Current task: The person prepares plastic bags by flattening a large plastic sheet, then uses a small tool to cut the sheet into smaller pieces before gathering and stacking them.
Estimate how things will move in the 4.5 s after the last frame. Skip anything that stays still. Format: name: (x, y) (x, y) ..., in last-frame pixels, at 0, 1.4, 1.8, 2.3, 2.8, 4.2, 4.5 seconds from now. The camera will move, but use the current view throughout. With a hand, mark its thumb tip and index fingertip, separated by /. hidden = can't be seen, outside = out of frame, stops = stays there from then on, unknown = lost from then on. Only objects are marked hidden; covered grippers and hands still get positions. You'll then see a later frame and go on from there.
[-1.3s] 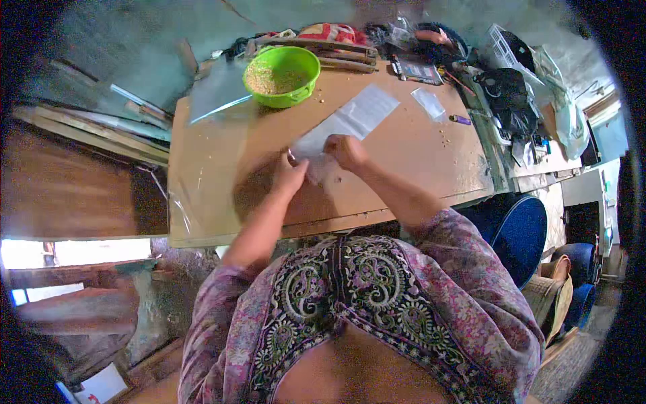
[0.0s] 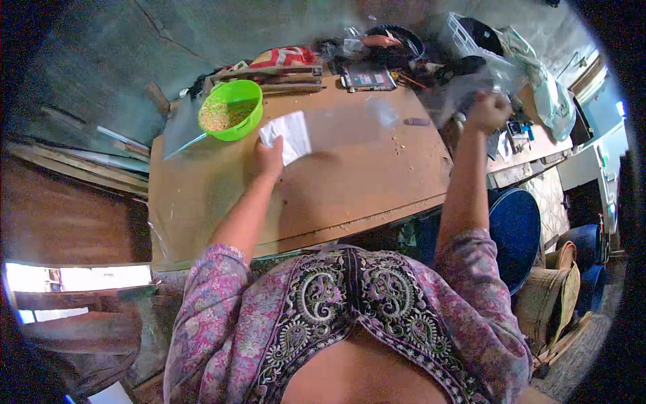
folded stack of long translucent plastic bags: (286, 137) (297, 110) stops
long clear plastic sheet: (444, 101) (311, 161) (311, 169) (315, 176) (305, 178) (302, 199) (293, 201)
left hand: (286, 134)/(273, 136) (277, 169)/(277, 173) (269, 160)/(268, 162) (266, 174)/(266, 178) (248, 153)/(241, 153) (243, 195)/(226, 180) (256, 199)/(243, 177)
right hand: (490, 89)/(493, 88) (334, 119)/(340, 119) (353, 125)/(361, 125) (377, 142)/(382, 144) (369, 177)/(375, 172) (379, 190)/(385, 181) (323, 188)/(324, 170)

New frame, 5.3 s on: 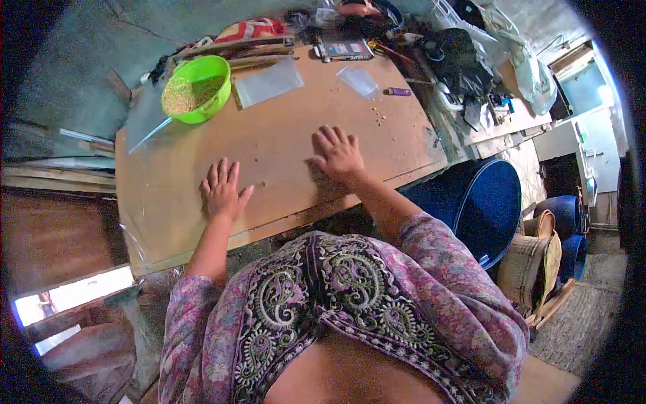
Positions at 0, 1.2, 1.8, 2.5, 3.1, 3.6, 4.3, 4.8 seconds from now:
small clear plastic bag: hidden hidden hidden (359, 85) (338, 133) (320, 141) (291, 151) (284, 155)
left hand: (249, 185)/(236, 160) (255, 168)/(236, 146) (282, 165)/(277, 168) (281, 166)/(278, 168) (276, 157)/(273, 162) (264, 151)/(266, 155) (290, 157)/(290, 156) (285, 152)/(287, 156)
right hand: (316, 154)/(321, 129) (329, 102)/(322, 104) (355, 93)/(356, 83) (371, 75)/(371, 74) (341, 121)/(341, 127) (329, 144)/(329, 147) (304, 156)/(297, 153) (308, 155)/(317, 155)

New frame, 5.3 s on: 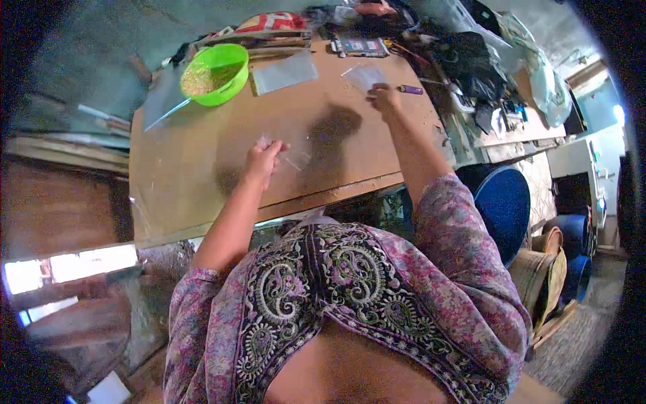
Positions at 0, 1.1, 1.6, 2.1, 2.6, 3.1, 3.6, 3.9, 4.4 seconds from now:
small clear plastic bag: (285, 154) (321, 150) hidden hidden hidden hidden hidden hidden hidden
small dark cutting blade: (443, 141) (443, 141) (443, 141) (443, 141) (443, 141) (443, 141) (445, 142) (446, 139) (363, 134)
left hand: (279, 140)/(282, 143) (313, 141)/(303, 119) (344, 139)/(348, 120) (350, 138)/(351, 117) stops
right hand: (372, 85)/(372, 81) (367, 141)/(370, 123) (364, 156)/(368, 138) (366, 154)/(373, 135) (366, 154)/(376, 134) (369, 153)/(381, 133) (443, 144)/(452, 146) (447, 143)/(449, 144) (371, 136)/(371, 136)

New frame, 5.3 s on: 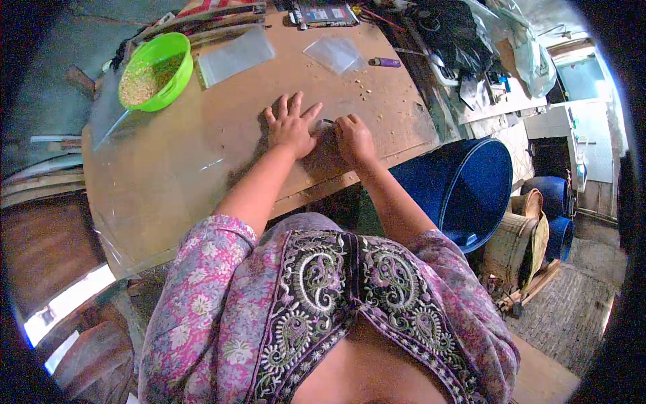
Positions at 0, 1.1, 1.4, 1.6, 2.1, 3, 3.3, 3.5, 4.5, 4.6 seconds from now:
small dark cutting blade: (328, 121) (335, 111) (359, 107) (364, 108) (375, 120) stops
left hand: (312, 132)/(318, 102) (314, 131)/(315, 100) (296, 113)/(288, 89) (221, 150)/(217, 134) (243, 170)/(232, 147) (184, 188)/(176, 167) (178, 190)/(166, 170) (176, 190)/(163, 171) (175, 191)/(169, 173) (174, 191)/(169, 173)
right hand: (340, 125)/(339, 123) (342, 117)/(341, 116) (363, 109)/(357, 114) (369, 111)/(363, 116) (378, 120)/(375, 122) stops

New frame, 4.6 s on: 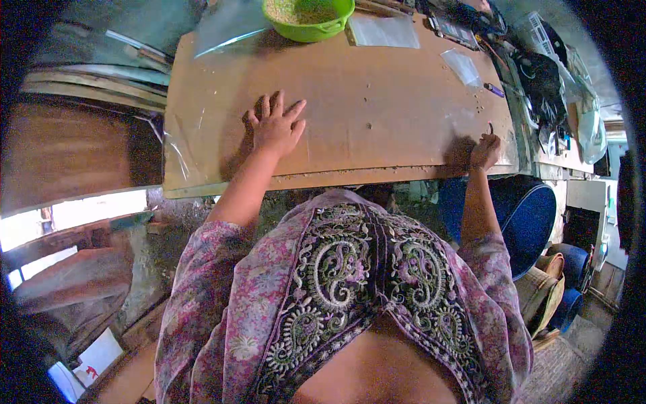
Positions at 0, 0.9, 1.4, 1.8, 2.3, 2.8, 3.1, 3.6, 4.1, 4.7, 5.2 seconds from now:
long clear plastic sheet: (366, 126) (366, 126) (366, 126) (366, 126) (366, 126) (366, 126) (366, 126) (366, 126) (366, 126) (383, 139) (370, 132)
small dark cutting blade: (492, 128) (321, 108) (320, 108) (322, 109) (322, 109) (329, 96) (426, 87) (518, 141) (516, 151) stops
left hand: (301, 119)/(302, 100) (294, 123)/(302, 99) (296, 123)/(302, 98) (297, 122)/(302, 100) (297, 123)/(301, 99) (298, 122)/(301, 100) (302, 119)/(301, 95) (316, 130)/(319, 103) (319, 132)/(304, 123) (317, 132)/(309, 135) (315, 132)/(303, 132)
right hand: (486, 132)/(485, 135) (329, 108)/(330, 105) (330, 109)/(330, 107) (331, 110)/(331, 107) (330, 113)/(329, 108) (335, 104)/(334, 101) (427, 93)/(422, 96) (520, 143)/(515, 141) (516, 150)/(517, 155) (476, 144)/(488, 136) (454, 141)/(458, 134)

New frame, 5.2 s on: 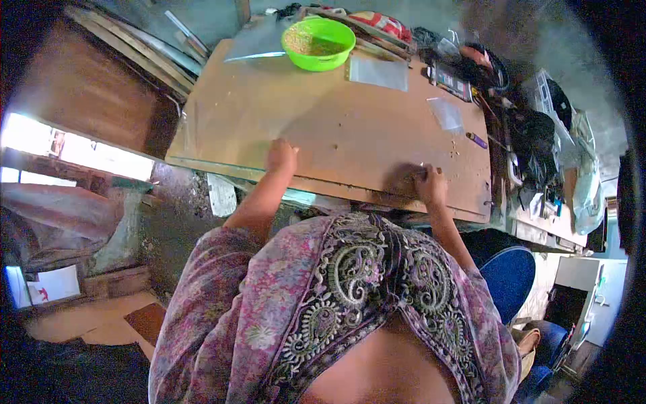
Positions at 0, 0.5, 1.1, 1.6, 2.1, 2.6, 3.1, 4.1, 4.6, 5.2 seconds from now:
folded stack of long translucent plastic bags: (378, 73) (378, 73) (378, 73) (378, 73) (378, 73) (380, 73) (371, 89) (363, 138) (363, 139) (393, 133)
long clear plastic sheet: (348, 160) (346, 156) (337, 131) (189, 72) (223, 109) (213, 110) stops
left hand: (293, 143)/(284, 142) (293, 132)/(288, 132) (283, 95)/(279, 96) (123, 113)/(120, 114) (181, 152)/(179, 150) (203, 152)/(197, 150) (297, 140)/(286, 116) (356, 118)/(337, 100) (373, 109)/(345, 79) (318, 78)/(331, 87)
right hand: (417, 177)/(424, 173) (400, 184)/(407, 161) (399, 150)/(400, 138) (240, 20)/(239, 16) (259, 69)/(262, 65) (344, 76)/(343, 62) (373, 81)/(371, 73) (388, 106)/(390, 109) (382, 112)/(382, 110) (439, 94)/(437, 97)

